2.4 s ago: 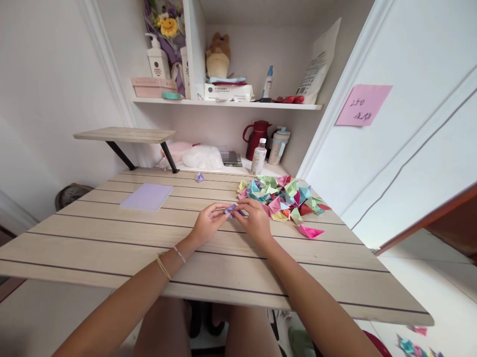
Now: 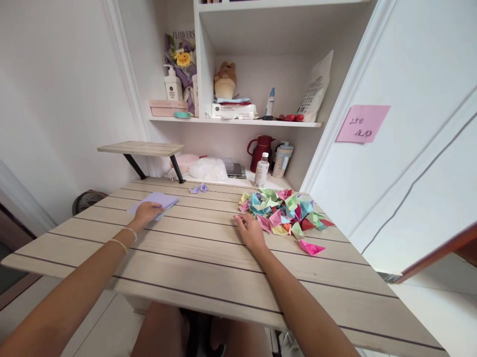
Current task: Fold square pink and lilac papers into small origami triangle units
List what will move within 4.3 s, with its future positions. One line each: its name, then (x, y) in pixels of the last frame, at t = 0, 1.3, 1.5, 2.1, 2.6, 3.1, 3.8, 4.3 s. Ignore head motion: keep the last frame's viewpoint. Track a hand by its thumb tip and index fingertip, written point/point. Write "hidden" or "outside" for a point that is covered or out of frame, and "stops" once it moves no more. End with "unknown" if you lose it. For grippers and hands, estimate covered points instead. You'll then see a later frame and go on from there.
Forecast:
lilac square paper sheet: (159, 202) (226, 222) (223, 232) (221, 250) (224, 227) (227, 233) (227, 233) (224, 229)
left hand: (164, 209)/(161, 209) (212, 213)/(213, 209) (209, 209)/(218, 213) (221, 245)/(226, 224) (225, 226)/(224, 227) (228, 232)/(227, 231) (228, 231)/(227, 231) (225, 226)/(224, 225)
right hand: (238, 218)/(235, 219) (250, 215)/(245, 212) (247, 222)/(240, 220) (235, 236)/(229, 220) (231, 224)/(231, 216) (233, 225)/(234, 217) stops

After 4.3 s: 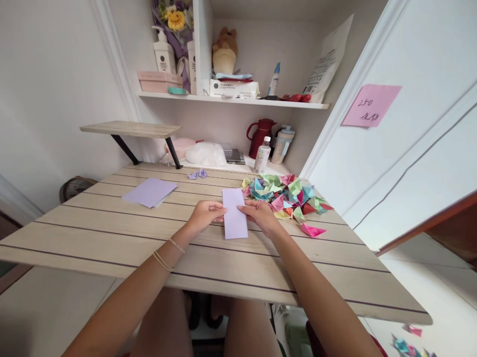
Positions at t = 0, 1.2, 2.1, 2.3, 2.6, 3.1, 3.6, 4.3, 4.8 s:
lilac square paper sheet: (235, 213) (238, 213) (240, 218) (242, 219) (243, 219) (238, 209) (232, 203) stops
left hand: (229, 212)/(227, 211) (231, 212)/(229, 212) (235, 218)/(232, 217) (237, 219)/(234, 218) (239, 219)/(235, 216) (232, 211)/(229, 210) (226, 204)/(223, 202) stops
right hand: (240, 208)/(236, 204) (244, 202)/(245, 208) (249, 197)/(247, 203) (254, 195)/(251, 203) (256, 195)/(252, 201) (251, 196)/(252, 210) (243, 201)/(244, 211) (242, 201)/(246, 213) (248, 199)/(245, 209)

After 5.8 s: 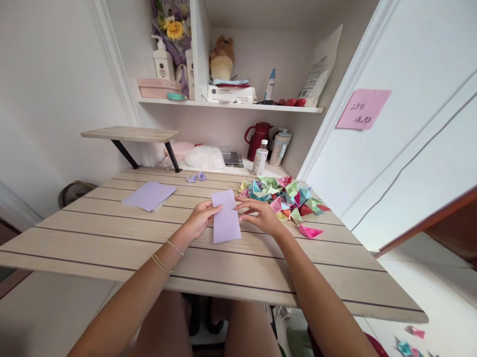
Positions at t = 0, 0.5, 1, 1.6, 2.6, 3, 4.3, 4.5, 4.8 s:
lilac square paper sheet: (225, 216) (230, 207) (233, 214) (234, 213) (227, 213) (223, 210) (228, 204) (227, 201) (224, 201)
left hand: (222, 209)/(225, 202) (222, 205)/(225, 203) (230, 215)/(230, 203) (230, 215)/(230, 204) (221, 207)/(221, 205) (218, 204)/(217, 205) (222, 201)/(219, 203) stops
right hand: (242, 220)/(235, 211) (239, 207)/(241, 213) (240, 206)/(238, 206) (240, 205)/(238, 206) (238, 206)/(237, 208) (237, 205)/(234, 209) (237, 198)/(235, 199) (236, 197)/(234, 200) (233, 201)/(230, 207)

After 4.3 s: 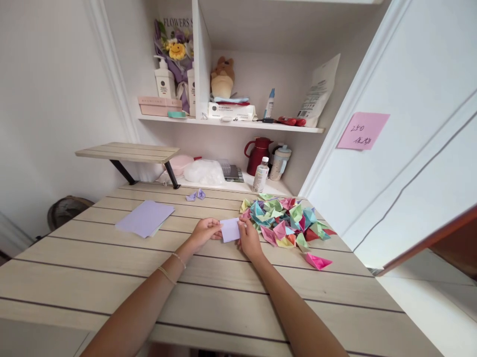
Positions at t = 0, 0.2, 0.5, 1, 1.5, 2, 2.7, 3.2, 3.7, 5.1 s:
lilac square paper sheet: (230, 229) (229, 226) (226, 227) (225, 225) (228, 232) (221, 219) (230, 220) (231, 215) (232, 220) (226, 215)
left hand: (224, 226)/(221, 227) (223, 223)/(219, 224) (223, 223)/(220, 220) (218, 218)/(219, 216) (225, 230)/(225, 222) (218, 221)/(218, 218) (230, 234)/(229, 221) (230, 231)/(229, 228) (229, 230)/(228, 227) (230, 227)/(229, 226)
right hand: (240, 222)/(237, 222) (239, 222)/(236, 223) (236, 226)/(232, 232) (223, 242)/(227, 219) (235, 226)/(231, 220) (224, 242)/(222, 226) (238, 223)/(242, 218) (239, 223)/(237, 221) (238, 224)/(237, 220) (235, 226)/(242, 213)

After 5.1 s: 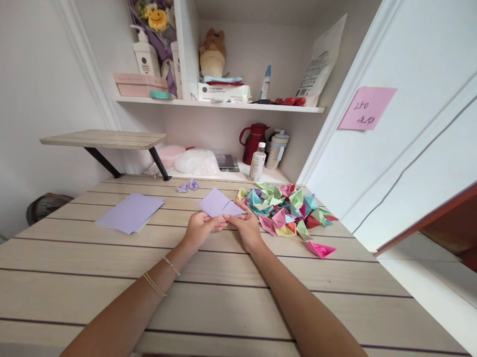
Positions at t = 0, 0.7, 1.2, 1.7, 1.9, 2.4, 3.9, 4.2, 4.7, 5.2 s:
lilac square paper sheet: (219, 205) (217, 203) (224, 206) (230, 208) (230, 209) (228, 210) (224, 209) stops
left hand: (224, 218)/(224, 217) (213, 214)/(215, 212) (219, 220)/(220, 213) (224, 221)/(219, 214) (222, 217)/(218, 211) (228, 225)/(219, 213) (228, 224)/(226, 222) stops
right hand: (230, 216)/(237, 202) (230, 229)/(233, 201) (230, 223)/(229, 217) (235, 214)/(246, 205) (236, 214)/(247, 204) (233, 215)/(247, 201) (229, 219)/(239, 203) (230, 218)/(237, 204) (231, 219)/(235, 208) (230, 218)/(235, 209)

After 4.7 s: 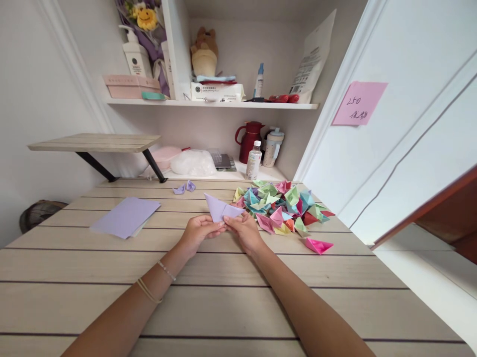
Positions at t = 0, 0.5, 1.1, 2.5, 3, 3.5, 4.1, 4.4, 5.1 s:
lilac square paper sheet: (220, 208) (220, 209) (222, 211) (221, 215) (222, 220) (225, 221) stops
left hand: (224, 225)/(221, 223) (224, 225)/(223, 223) (225, 225)/(225, 224) (215, 218)/(218, 221) (216, 219)/(219, 215) stops
right hand: (227, 219)/(232, 208) (227, 219)/(232, 209) (239, 210)/(245, 198) (231, 222)/(226, 215) (230, 215)/(228, 207) (232, 217)/(238, 209) (233, 215)/(233, 209) (233, 215)/(233, 209) (231, 225)/(223, 214)

